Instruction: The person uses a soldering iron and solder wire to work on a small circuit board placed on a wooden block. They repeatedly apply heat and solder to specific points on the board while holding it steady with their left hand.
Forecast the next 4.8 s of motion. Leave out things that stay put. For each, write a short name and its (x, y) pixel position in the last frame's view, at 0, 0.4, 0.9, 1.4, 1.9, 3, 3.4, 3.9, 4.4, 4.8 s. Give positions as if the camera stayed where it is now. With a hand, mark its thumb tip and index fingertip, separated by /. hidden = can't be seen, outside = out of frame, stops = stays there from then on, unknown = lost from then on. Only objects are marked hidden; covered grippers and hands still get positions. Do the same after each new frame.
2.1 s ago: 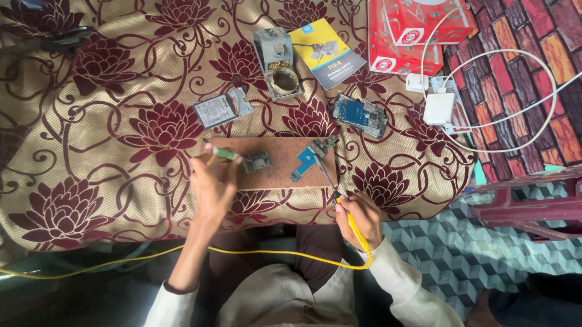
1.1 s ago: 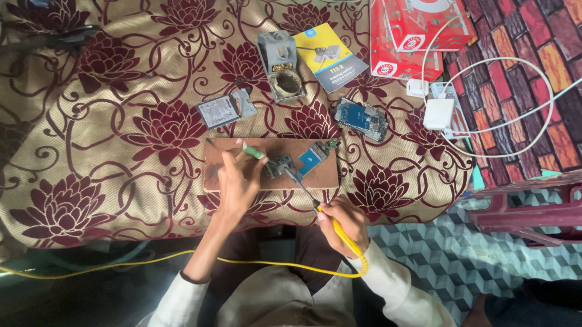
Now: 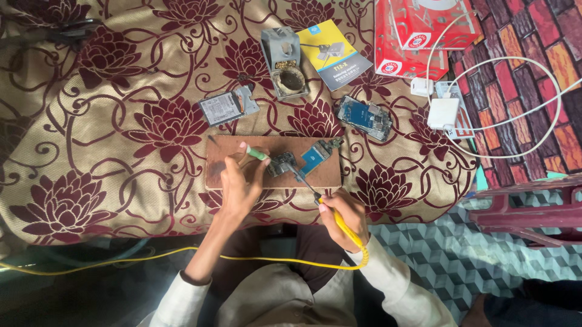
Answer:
green solder wire spool: (256, 153) (260, 154) (260, 153) (260, 154) (260, 153) (246, 162) stops
left hand: (265, 160)/(243, 152) (268, 161)/(249, 158) (267, 161)/(249, 159) (267, 161)/(255, 155) (267, 161)/(250, 157) (252, 167)/(243, 164) (253, 167)/(235, 163) (255, 165)/(244, 161) stops
right hand: (321, 203)/(324, 199) (326, 196)/(330, 194) (326, 193)/(328, 192) (332, 201)/(335, 201) (329, 203)/(332, 201) (317, 202)/(323, 203) stops

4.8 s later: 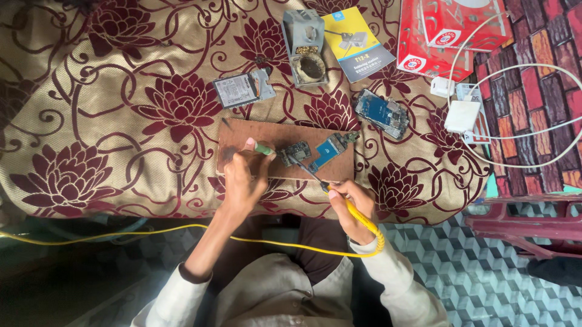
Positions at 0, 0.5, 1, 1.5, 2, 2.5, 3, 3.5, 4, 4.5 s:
green solder wire spool: (263, 149) (263, 148) (268, 140) (274, 139) (272, 136) stops
left hand: (268, 155)/(255, 150) (269, 155)/(260, 149) (272, 151)/(258, 143) (277, 148)/(268, 130) (276, 148)/(263, 128) (273, 145)/(258, 134) (274, 148)/(259, 136) (277, 145)/(261, 133) stops
right hand: (333, 193)/(336, 194) (332, 193)/(334, 194) (334, 189)/(334, 189) (338, 188)/(339, 188) (335, 194)/(337, 191) (335, 191)/(336, 190) (335, 187)/(336, 186) (335, 183)/(336, 182) (334, 189)/(338, 191) (334, 192)/(337, 192)

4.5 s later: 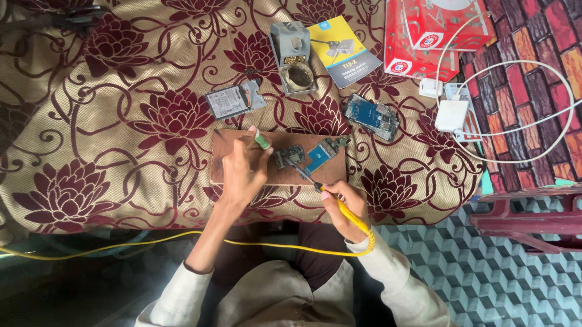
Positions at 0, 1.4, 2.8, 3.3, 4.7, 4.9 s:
green solder wire spool: (261, 141) (258, 143) (257, 146) (249, 144) (264, 146) (264, 146)
left hand: (268, 150)/(251, 137) (263, 151)/(245, 139) (264, 151)/(244, 149) (261, 149)/(239, 146) (268, 150)/(255, 142) (269, 150)/(255, 142)

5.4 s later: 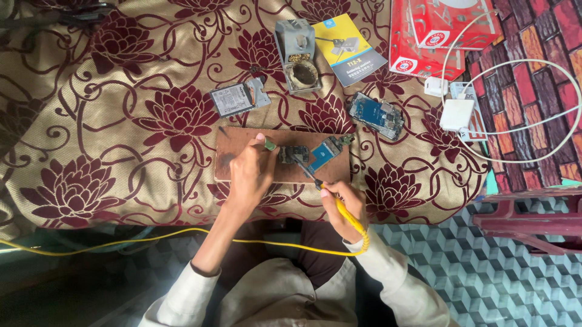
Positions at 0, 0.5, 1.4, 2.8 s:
yellow-handled soldering iron: (323, 187) (322, 192) (323, 188) (322, 105)
right hand: (325, 192)/(327, 190) (322, 194)/(326, 191) (319, 187)/(324, 186) (317, 105)/(321, 108)

